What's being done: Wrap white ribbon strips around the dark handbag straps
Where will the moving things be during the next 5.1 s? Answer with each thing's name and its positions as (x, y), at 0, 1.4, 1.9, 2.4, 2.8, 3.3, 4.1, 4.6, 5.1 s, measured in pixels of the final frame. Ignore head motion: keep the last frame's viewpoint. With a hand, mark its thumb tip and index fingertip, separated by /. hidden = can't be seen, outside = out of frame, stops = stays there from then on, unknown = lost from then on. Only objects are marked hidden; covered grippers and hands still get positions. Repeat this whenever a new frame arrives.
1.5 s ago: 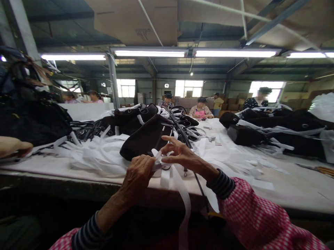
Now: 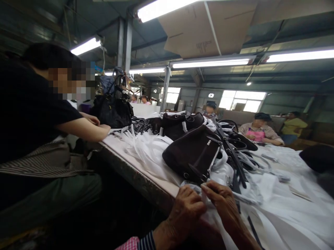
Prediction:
coiled white-wrapped strap with clasps: (194, 192) hidden hidden (194, 195) (206, 207) (198, 197) (195, 183) (204, 200) (201, 203)
short white wrapping strip: hidden hidden hidden hidden (218, 192) (225, 190) (207, 194) (196, 226) (189, 224)
short white wrapping strip: hidden hidden hidden hidden hidden hidden (234, 201) (232, 191) (200, 183)
left hand: (207, 208)/(204, 213) (137, 131)/(138, 132) unknown

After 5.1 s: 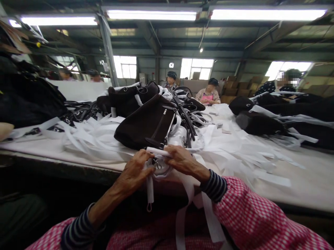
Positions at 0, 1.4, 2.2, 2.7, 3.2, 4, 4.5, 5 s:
coiled white-wrapped strap with clasps: (160, 167) (165, 168) (167, 168) (166, 167) (164, 170) stops
short white wrapping strip: (150, 189) (147, 190) (145, 193) (146, 194) (145, 195) (147, 192) (146, 193) (143, 195)
short white wrapping strip: (158, 151) (163, 151) (165, 151) (168, 149) (162, 157) (166, 159) (166, 156) (164, 159)
left hand: (152, 165)/(155, 158) (160, 163)/(162, 164) (163, 165)/(161, 163) (161, 164)/(157, 162) (161, 164)/(159, 159) (162, 164)/(163, 159) (163, 167)/(163, 166) (164, 168)/(164, 168)
right hand: (168, 160)/(166, 158) (167, 155)/(171, 158) (170, 155)/(171, 157) (171, 157)/(174, 156) (168, 166)/(166, 164) (171, 167)/(167, 165) (168, 159)/(169, 160) (171, 162)/(173, 162)

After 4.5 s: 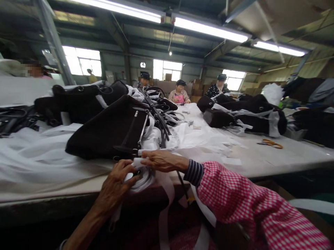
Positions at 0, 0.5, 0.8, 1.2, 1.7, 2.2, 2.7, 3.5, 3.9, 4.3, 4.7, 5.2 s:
coiled white-wrapped strap with clasps: (141, 178) (140, 179) (139, 182) (138, 183) (135, 182) (137, 181) (139, 181) (139, 182) stops
short white wrapping strip: (140, 162) (138, 166) (135, 168) hidden hidden hidden hidden (131, 175) (131, 177) (122, 183) (130, 172) (129, 174)
right hand: (142, 165)/(144, 166) (146, 167)/(149, 167) (142, 172)/(142, 172) (138, 169)/(137, 170) (134, 173)/(134, 175) (133, 171)/(131, 164) (144, 167)/(144, 169) (141, 174)/(145, 175) (144, 175)/(147, 178) (142, 177)/(146, 180) (144, 175)/(139, 182) (136, 177)/(139, 181)

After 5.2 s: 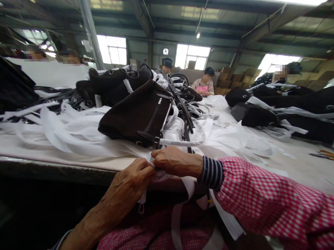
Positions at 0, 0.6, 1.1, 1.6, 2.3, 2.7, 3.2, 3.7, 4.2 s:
short white wrapping strip: (142, 196) (141, 194) (141, 194) (140, 193) (139, 192) (140, 192) (139, 190) hidden hidden
left hand: (151, 174)/(157, 175) (151, 174)/(157, 176) (149, 174)/(157, 174) (148, 173)/(150, 178) (147, 174)/(152, 176) (148, 173)/(152, 176) (146, 172)/(152, 176) (154, 164)/(159, 165) (158, 162)/(160, 160)
right hand: (157, 165)/(160, 169) (159, 163)/(160, 169) (159, 164)/(158, 166) (166, 167)/(163, 171) (168, 167)/(165, 170) (156, 169)/(164, 168) (158, 165)/(163, 165) (164, 165)/(168, 166) (162, 167)/(164, 167)

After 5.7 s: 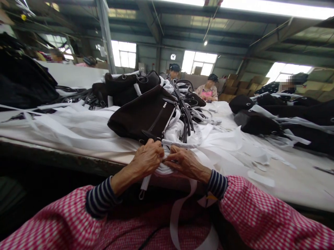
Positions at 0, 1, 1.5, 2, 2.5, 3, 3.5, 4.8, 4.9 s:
right hand: (164, 164)/(166, 165) (169, 165)/(167, 165) (168, 163)/(170, 166) (167, 163)/(165, 159) (169, 162)/(164, 160) (170, 162)/(166, 161) stops

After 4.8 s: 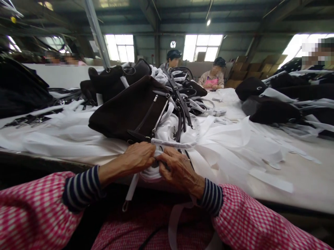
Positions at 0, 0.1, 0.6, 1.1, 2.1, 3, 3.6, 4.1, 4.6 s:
coiled white-wrapped strap with clasps: (152, 171) (151, 172) (153, 167) (154, 167) (153, 166) (153, 166) (144, 152) (154, 190) (190, 180)
short white wrapping strip: (133, 187) (132, 189) (133, 184) (135, 195) (136, 194) (130, 191) (114, 136) (116, 166) (156, 149)
left hand: (151, 156)/(150, 157) (150, 157)/(152, 157) (149, 160)/(150, 164) (145, 178)/(147, 176) (146, 172)/(148, 176) (144, 173)/(147, 171) (97, 127)/(138, 128) (157, 176)/(160, 158) unknown
right hand: (162, 164)/(157, 163) (162, 164)/(157, 163) (162, 163)/(158, 163) (161, 164)/(157, 164) (152, 182)/(148, 170) (156, 184)/(150, 160) (146, 145)/(148, 140) (154, 184)/(159, 173) (210, 197)/(191, 181)

